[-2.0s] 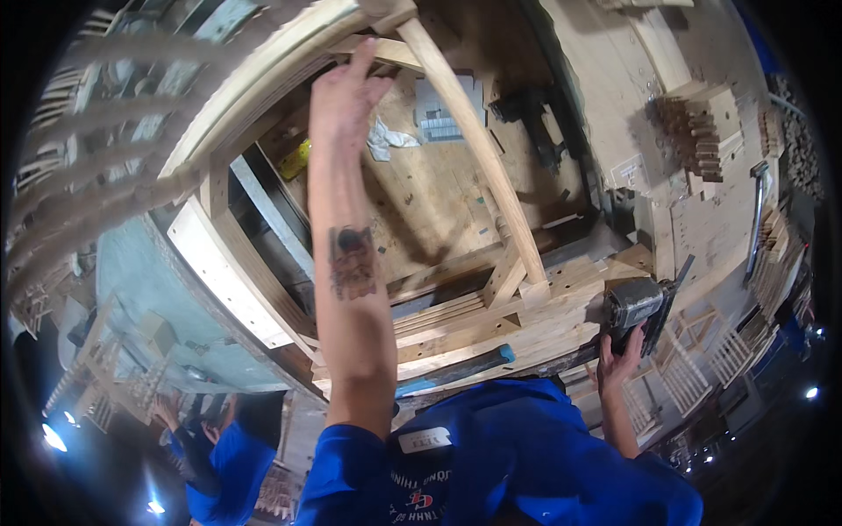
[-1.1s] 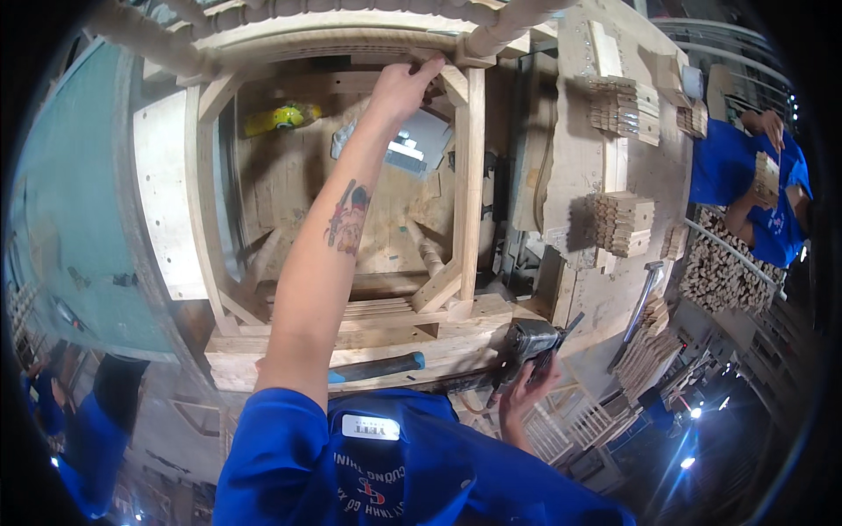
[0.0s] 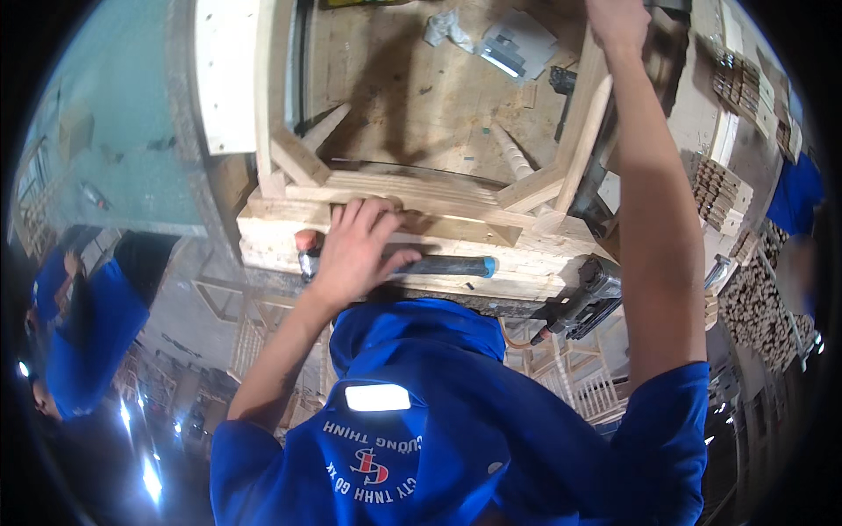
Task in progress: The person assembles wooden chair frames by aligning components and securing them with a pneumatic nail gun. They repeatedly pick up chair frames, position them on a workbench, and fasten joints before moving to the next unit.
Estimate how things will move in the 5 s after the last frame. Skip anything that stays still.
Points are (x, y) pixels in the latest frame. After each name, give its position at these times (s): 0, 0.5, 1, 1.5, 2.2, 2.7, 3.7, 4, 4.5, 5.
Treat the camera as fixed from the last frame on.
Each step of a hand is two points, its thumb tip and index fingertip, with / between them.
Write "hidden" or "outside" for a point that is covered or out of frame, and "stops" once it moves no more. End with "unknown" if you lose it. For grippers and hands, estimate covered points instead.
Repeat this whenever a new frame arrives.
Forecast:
blue-handled mallet: (395, 264) (388, 254) (506, 93) (537, 63) (416, 121) (371, 270) (410, 267) stops
left hand: (417, 254)/(400, 222) (356, 249)/(363, 249) (510, 43)/(521, 60) (538, 15)/(542, 31) (421, 116)/(422, 107) (358, 278)/(375, 261) outside outside outside outside
right hand: outside outside outside outside outside outside (634, 0)/outside outside outside outside

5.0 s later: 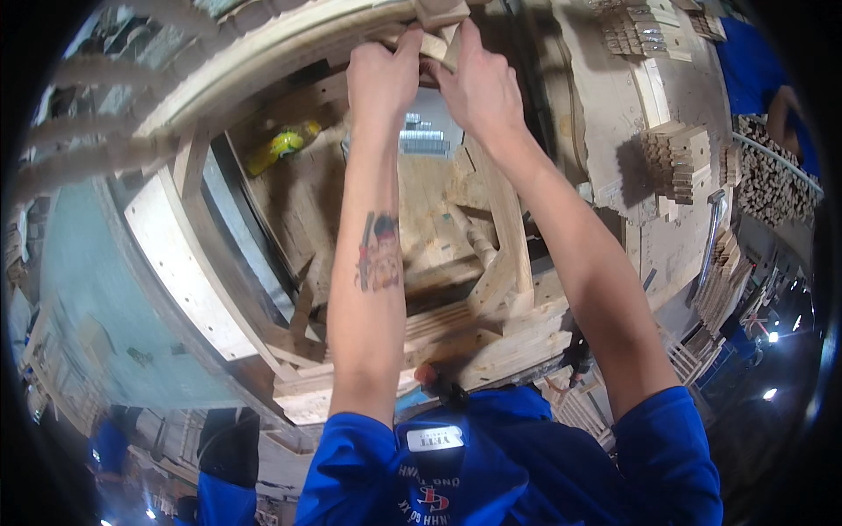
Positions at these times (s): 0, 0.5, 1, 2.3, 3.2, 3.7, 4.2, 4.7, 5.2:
grey pneumatic nail gun: (576, 352) (576, 352) (576, 352) hidden hidden (601, 321) (600, 316) (493, 217) (476, 145)
small wooden corner block: (421, 43) (411, 50) (411, 40) (412, 47) (425, 52) (419, 45) (428, 49) (435, 49) (441, 48)
left hand: (417, 30)/(405, 70) (382, 57)/(375, 50) (365, 41)/(320, 45) (403, 40)/(412, 59) (399, 36)/(405, 38) (397, 31)/(399, 44) (410, 29)/(412, 49) (421, 29)/(405, 57) (430, 27)/(416, 58)
right hand: (428, 61)/(466, 25) (404, 63)/(462, 52) (405, 53)/(463, 47) (432, 17)/(455, 46) (469, 14)/(457, 32) (626, 330)/(639, 332) (579, 334)/(616, 320) (502, 267)/(488, 202) (469, 188)/(458, 131)

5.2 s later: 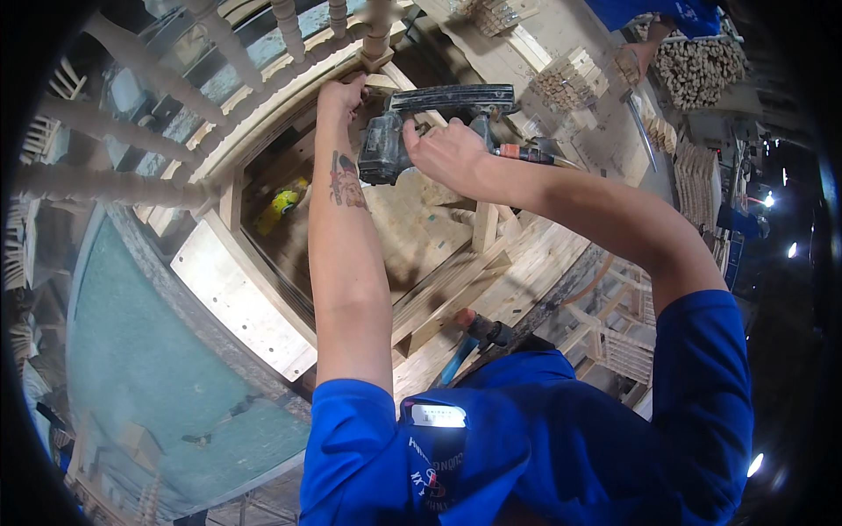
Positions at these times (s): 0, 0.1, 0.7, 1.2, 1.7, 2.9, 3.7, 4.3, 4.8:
grey pneumatic nail gun: (428, 129) (428, 129) (390, 122) (408, 126) (609, 204) (613, 196) stops
small wooden corner block: (379, 82) (377, 82) (381, 80) (381, 80) (381, 80) (381, 80) (405, 27) outside (102, 448)
wooden chair frame with corner blocks: (322, 164) (322, 164) (322, 164) (322, 164) (322, 164) (345, 149) (330, 154) (224, 505) (124, 453)
left hand: (366, 71)/(364, 96) (363, 71)/(362, 95) (323, 128)/(346, 132) (341, 111)/(367, 122) (382, 388)/(374, 375) (314, 260)/(260, 264) (321, 385)/(279, 342) unknown
right hand: (434, 156)/(413, 125) (431, 155)/(410, 125) (400, 146)/(375, 115) (419, 149)/(384, 102) (597, 229)/(619, 201) (455, 124)/(456, 111) (540, 107)/(527, 96) (456, 507)/(396, 439) (189, 500)/(157, 464)

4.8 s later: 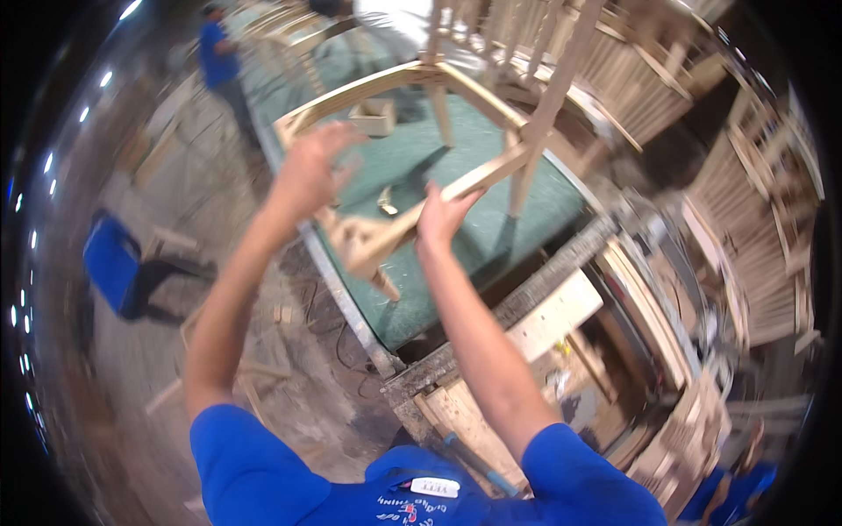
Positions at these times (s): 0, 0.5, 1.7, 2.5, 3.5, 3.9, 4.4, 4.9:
wooden chair frame without corner blocks: (242, 400) (242, 400) (139, 389) (118, 342) hidden hidden outside outside
left hand: (352, 156)/(356, 132) (358, 407)/(346, 385) (191, 463)/(194, 462) (228, 405)/(233, 407) outside unknown
right hand: (437, 187)/(488, 188) (434, 183)/(441, 178) (157, 381)/(150, 364) (105, 334)/(107, 336) unknown

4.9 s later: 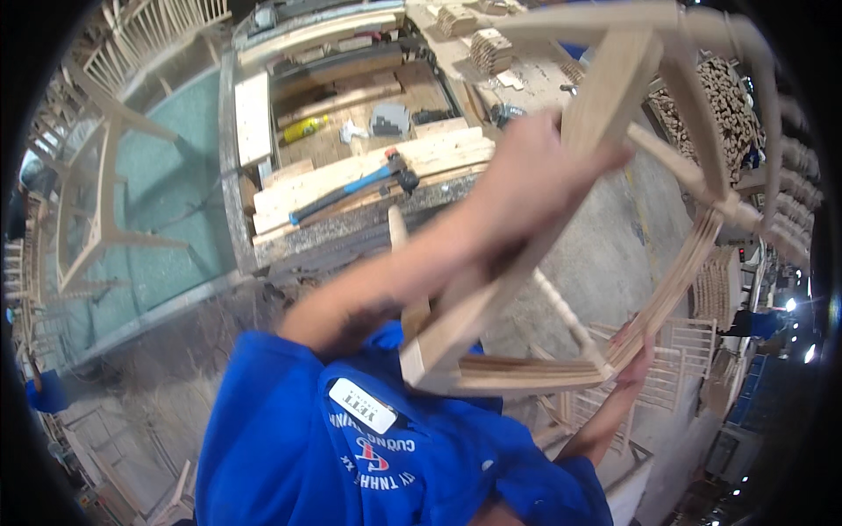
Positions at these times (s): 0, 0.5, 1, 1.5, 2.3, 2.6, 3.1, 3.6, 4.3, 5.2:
wooden chair frame without corner blocks: (618, 210) (494, 18) outside (339, 8) (326, 66) (323, 83) (319, 82) (324, 86) (333, 96) (323, 112)
left hand: (627, 163)/(586, 152) (234, 26)/(247, 26) (225, 56)/(228, 49) (237, 53)/(239, 57) (259, 144)/(248, 127) (272, 134)/(255, 122) (278, 131)/(258, 120) (284, 129)/(267, 118) (277, 125)/(258, 113) (277, 119)/(265, 110)
right hand: (647, 334)/(634, 314) (631, 65)/(595, 54) outside/(443, 1) (418, 2)/(405, 11) (395, 88)/(392, 70) (397, 117)/(396, 102) (401, 100)/(396, 91) (411, 103)/(406, 93) (395, 108)/(399, 109) (403, 85)/(407, 97)

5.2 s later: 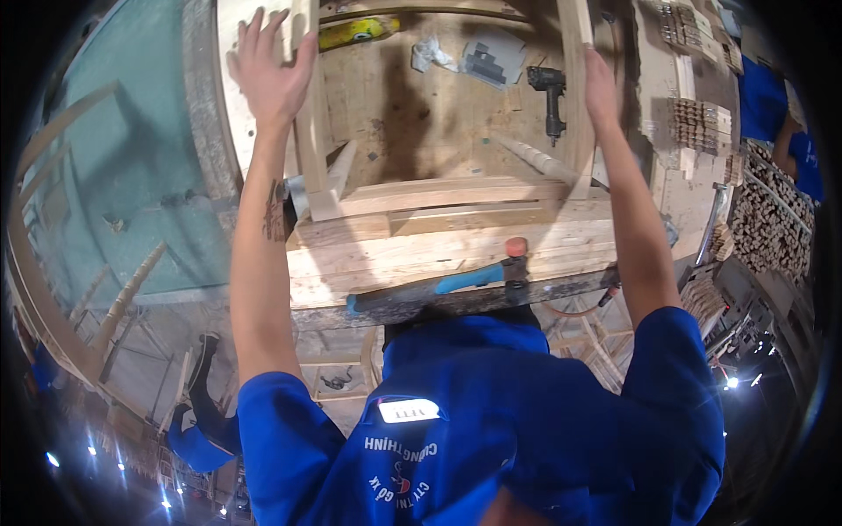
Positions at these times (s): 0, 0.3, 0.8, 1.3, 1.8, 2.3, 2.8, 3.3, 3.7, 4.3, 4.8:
blue-handled mallet: (447, 283) (447, 283) (447, 283) (447, 283) (447, 283) (449, 279) (476, 201) (450, 14) (411, 179) (665, 260) (476, 302)
wooden chair frame without corner blocks: (441, 72) (442, 94) (447, 56) (452, 44) (443, 59) (480, 25) stops
left hand: (318, 37)/(290, 11) (318, 29)/(291, 6) (314, 48)/(295, 12) (302, 46)/(279, 16) (283, 39)/(268, 14) (411, 288)/(390, 272) (451, 279)/(432, 276) (346, 279)/(350, 273) (346, 321)/(347, 314) (323, 354)/(326, 346) (482, 239)/(465, 207)
right hand: (588, 48)/(575, 54) (594, 57)/(571, 75) (591, 53)/(588, 62) (581, 52)/(578, 60) (583, 45)/(580, 51) (527, 314)/(517, 312) (503, 285)/(491, 236) (406, 19)/(424, 27) (399, 214)/(409, 193) (640, 276)/(631, 279) (536, 316)/(549, 282)

